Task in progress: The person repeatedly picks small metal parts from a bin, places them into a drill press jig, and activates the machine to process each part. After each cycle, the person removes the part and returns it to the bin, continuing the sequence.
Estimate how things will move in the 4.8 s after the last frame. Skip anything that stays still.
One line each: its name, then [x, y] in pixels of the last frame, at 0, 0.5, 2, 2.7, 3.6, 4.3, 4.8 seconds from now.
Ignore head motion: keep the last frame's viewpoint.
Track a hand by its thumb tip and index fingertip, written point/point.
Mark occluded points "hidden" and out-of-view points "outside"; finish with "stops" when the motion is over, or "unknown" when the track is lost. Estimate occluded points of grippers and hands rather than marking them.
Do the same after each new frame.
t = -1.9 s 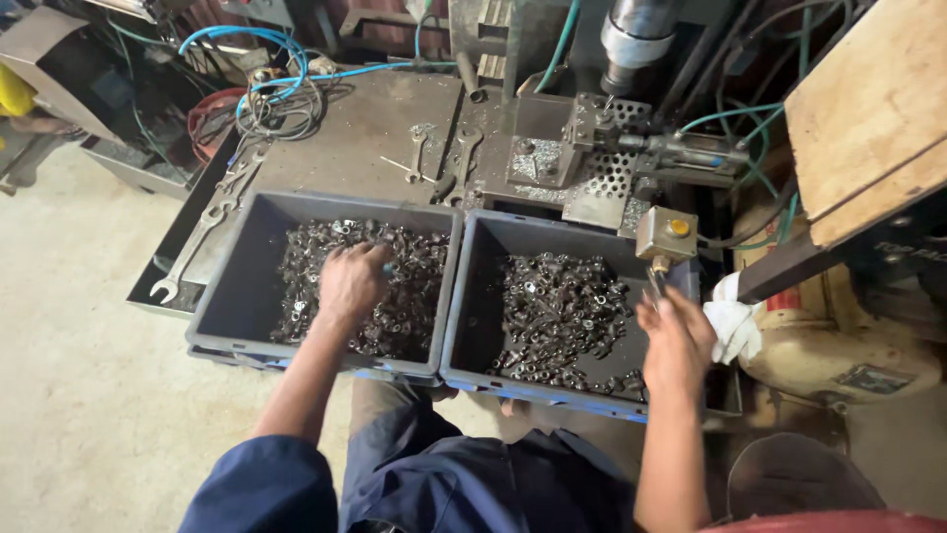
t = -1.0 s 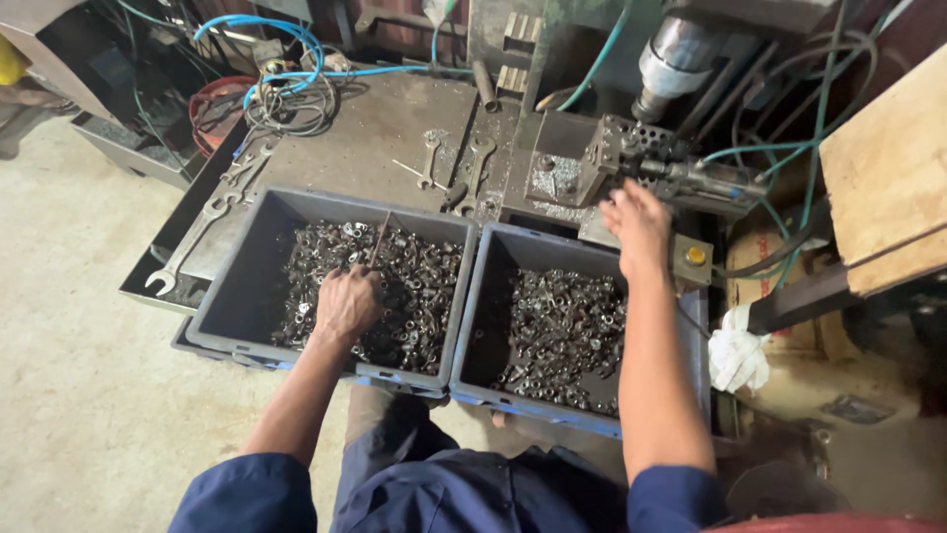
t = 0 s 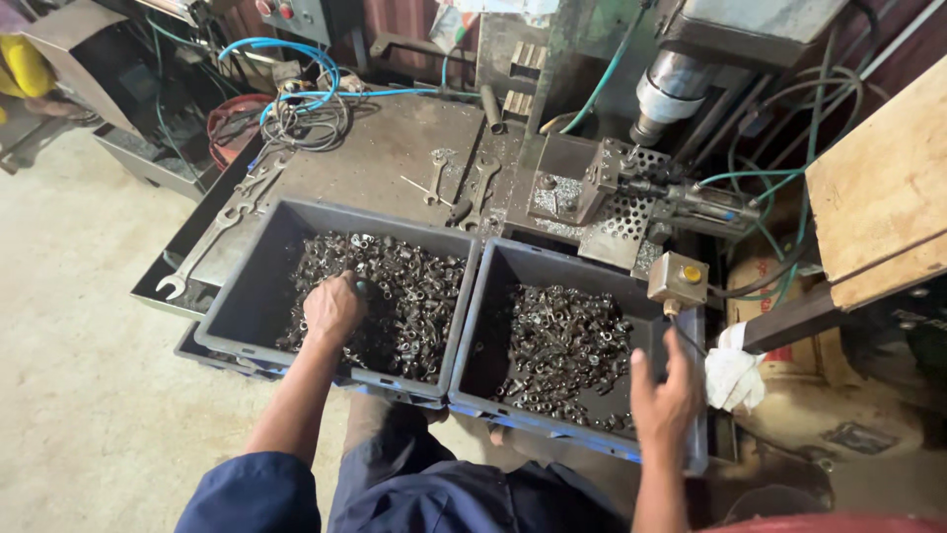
thin metal file with blue handle: [360, 281] [347, 277] [515, 319] [516, 322] [540, 228] [627, 195] [513, 223]
small metal rocker part: hidden hidden [528, 320] [696, 389] [686, 381] stops
left hand: [356, 287]/[353, 287] [364, 277]/[353, 279] [495, 367]/[510, 338] [497, 366]/[511, 334] [541, 237]/[548, 218] [610, 185]/[603, 189] [609, 185]/[605, 187]
right hand: [637, 355]/[669, 333] [613, 385]/[627, 365] [543, 308]/[546, 299] [696, 402]/[705, 398] [681, 392]/[688, 385] [667, 398]/[676, 389] [668, 398]/[677, 390]

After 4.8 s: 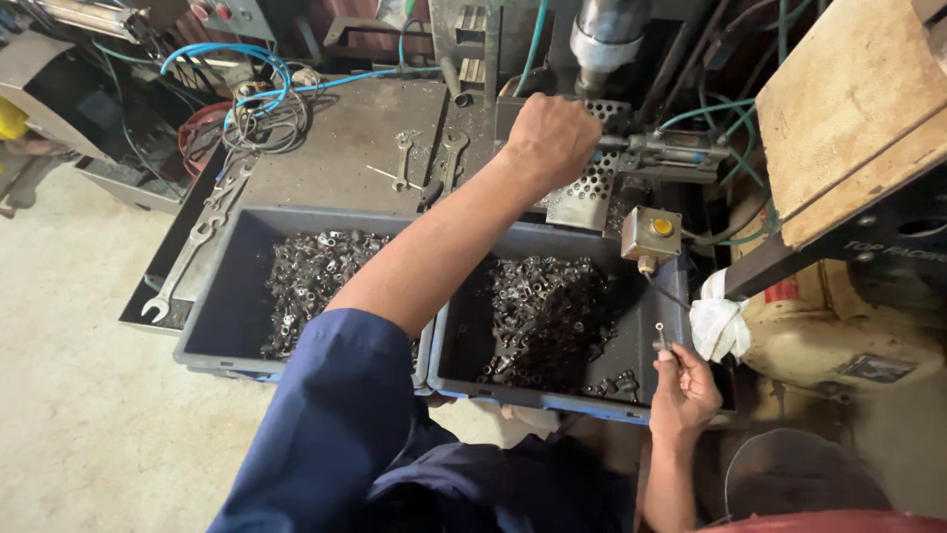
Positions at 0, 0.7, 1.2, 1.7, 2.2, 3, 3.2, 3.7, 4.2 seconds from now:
thin metal file with blue handle: [480, 197] [363, 247] [360, 252] [357, 252] [337, 248] [514, 306] [526, 307] [507, 330] [483, 319]
small metal rocker part: [661, 339] [596, 230] [586, 153] [584, 149] [590, 138] stops
small metal rocker part: hidden hidden hidden hidden hidden [512, 347] [519, 361] [522, 368] [589, 340]
left hand: [572, 143]/[569, 145] [356, 285]/[361, 274] [356, 295]/[364, 286] [356, 292]/[361, 289] [354, 287]/[349, 281] [484, 367]/[501, 344] [500, 365]/[512, 347] [512, 381]/[515, 356] [483, 358]/[493, 330]
right hand: [664, 353]/[674, 344] [618, 235]/[623, 226] [614, 139]/[617, 144] [609, 134]/[612, 132] [666, 238]/[678, 221] [529, 344]/[517, 337] [535, 364]/[522, 350] [532, 383]/[530, 360] [593, 348]/[595, 329]

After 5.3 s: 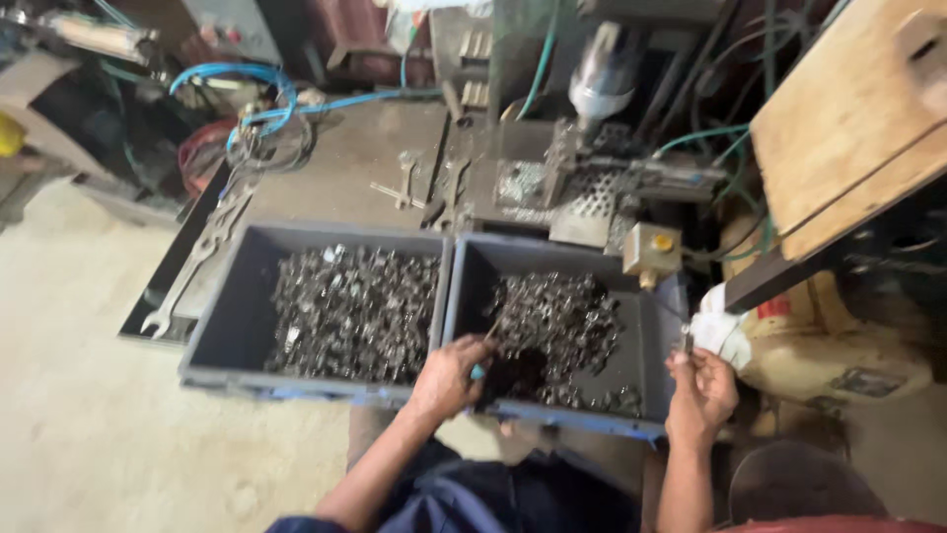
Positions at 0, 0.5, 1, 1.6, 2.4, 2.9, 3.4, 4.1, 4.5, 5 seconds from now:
thin metal file with blue handle: [487, 342] [474, 334] [544, 178] [587, 174] [531, 185] [354, 268] [359, 270] [346, 265] [422, 265] [511, 294]
small metal rocker part: [687, 341] [683, 348] [674, 352] [671, 354] [672, 346] [591, 197] [591, 167] stops
small metal rocker part: hidden hidden hidden hidden hidden hidden hidden hidden [452, 308] [565, 345]
left hand: [478, 371]/[495, 345] [487, 339]/[486, 316] [533, 182]/[523, 180] [567, 165]/[563, 169] [529, 207]/[527, 194] [352, 310]/[357, 302] [354, 314]/[361, 306] [350, 303]/[354, 303] [451, 312]/[445, 292] [512, 358]/[515, 330]
right hand: [682, 358]/[695, 350] [683, 368]/[693, 359] [676, 368]/[683, 360] [673, 372]/[682, 364] [680, 358]/[687, 350] [608, 189]/[610, 188] [605, 155]/[607, 156] [653, 248]/[672, 237] [529, 334]/[525, 314] [575, 349]/[570, 333]

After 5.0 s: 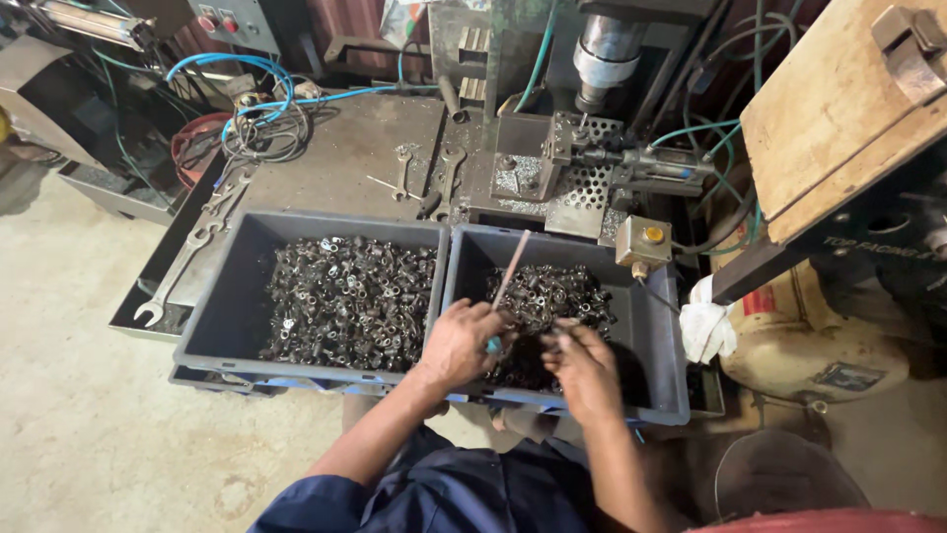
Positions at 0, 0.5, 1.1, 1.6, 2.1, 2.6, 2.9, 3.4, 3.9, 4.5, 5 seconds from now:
thin metal file with blue handle: [505, 286] [483, 280] [483, 280] [483, 281] [487, 274] [501, 238] [550, 164] [588, 164] [586, 158] [532, 176] [350, 257]
small metal rocker part: [556, 338] [681, 357] [681, 355] [678, 355] [688, 346] [677, 340] [671, 341] [667, 350] [669, 348] [637, 299] [585, 176]
left hand: [504, 348]/[507, 321] [486, 327]/[487, 312] [485, 325]/[484, 315] [484, 326]/[480, 320] [480, 327]/[484, 314] [497, 247]/[508, 220] [537, 160]/[534, 159] [563, 157]/[561, 158] [563, 158]/[563, 155] [524, 192]/[524, 181] [346, 296]/[352, 289]
right hand: [566, 341]/[561, 325] [668, 360]/[687, 347] [669, 358]/[687, 345] [667, 358]/[682, 347] [678, 351]/[699, 339] [679, 348]/[691, 347] [678, 351]/[686, 349] [677, 356]/[682, 354] [681, 353]/[686, 352] [650, 302]/[650, 296] [596, 165]/[601, 164]

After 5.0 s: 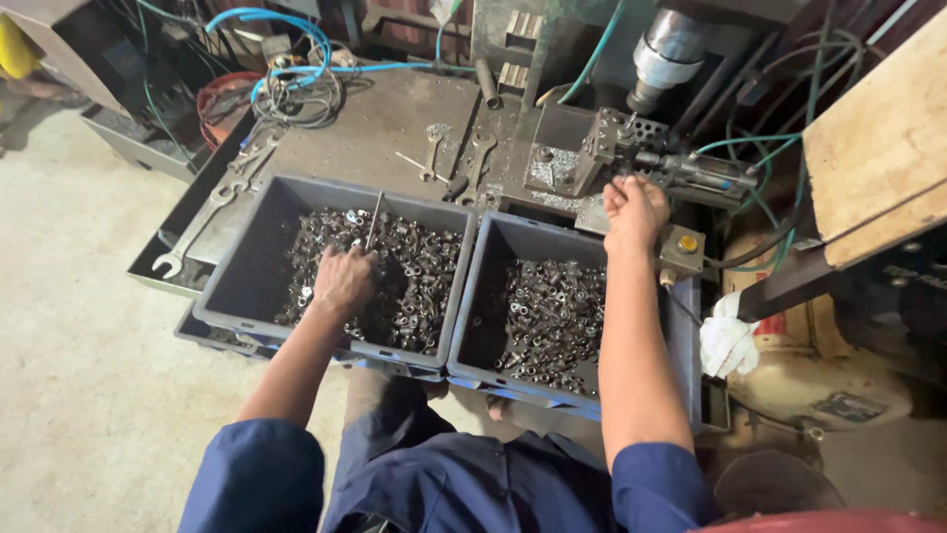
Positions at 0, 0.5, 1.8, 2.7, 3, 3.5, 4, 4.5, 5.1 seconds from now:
thin metal file with blue handle: [371, 232] [371, 236] [365, 289] [505, 281] [507, 271] [511, 281] [516, 284] [504, 302] [581, 160]
small metal rocker part: [617, 178] [627, 162] stops
small metal rocker part: hidden hidden hidden [536, 322] [642, 330] [708, 355] [694, 351] stops
left hand: [364, 271]/[370, 265] [366, 279]/[372, 273] [351, 297]/[364, 287] [521, 324]/[517, 312] [507, 317]/[510, 302] [493, 334]/[503, 312] [494, 325]/[511, 283] [496, 324]/[510, 291] [561, 172]/[574, 155]
right hand: [632, 167]/[637, 167] [633, 160]/[637, 152] [572, 287]/[596, 239] [531, 328]/[531, 308] [641, 331]/[644, 318] [693, 356]/[713, 348] [686, 357]/[707, 350] [692, 366]/[706, 360] [692, 366]/[705, 360]

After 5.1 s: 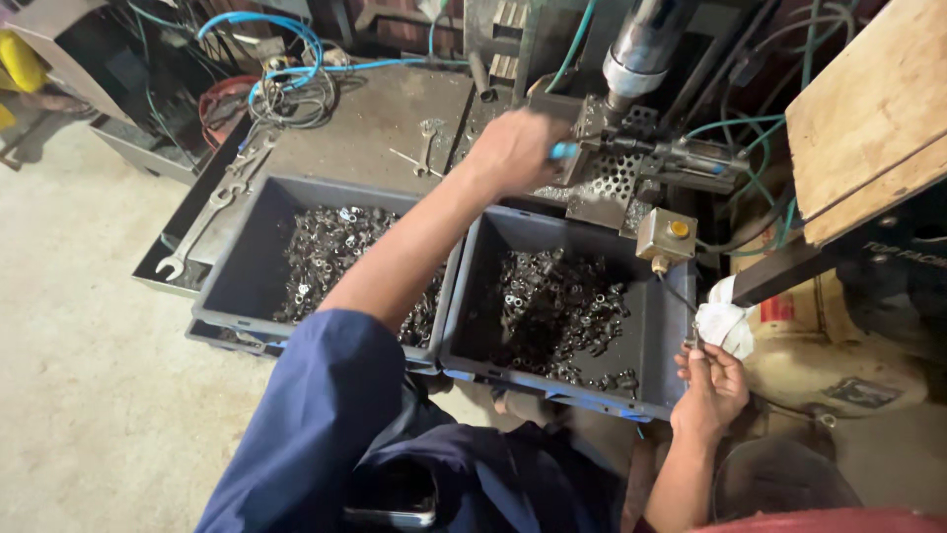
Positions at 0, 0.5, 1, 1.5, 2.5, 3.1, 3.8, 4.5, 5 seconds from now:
thin metal file with blue handle: [571, 148] [617, 147] [618, 153] [580, 141] [377, 230] [371, 223] [372, 225] [362, 213] [532, 275]
small metal rocker part: [692, 338] [689, 338] [686, 339] [689, 325] [618, 183] [625, 140] stops
left hand: [551, 161]/[565, 144] [593, 142]/[593, 139] [598, 142]/[595, 146] [576, 168]/[576, 163] [390, 273]/[380, 268] [373, 262]/[373, 259] [380, 262]/[379, 260] [387, 253]/[385, 242] [509, 335]/[526, 310]
right hand: [694, 353]/[707, 347] [688, 355]/[698, 349] [687, 358]/[697, 350] [692, 340]/[703, 333] [631, 182]/[638, 173] [610, 158]/[625, 143] [651, 255]/[679, 222] [651, 330]/[702, 276] [541, 293]/[525, 289]

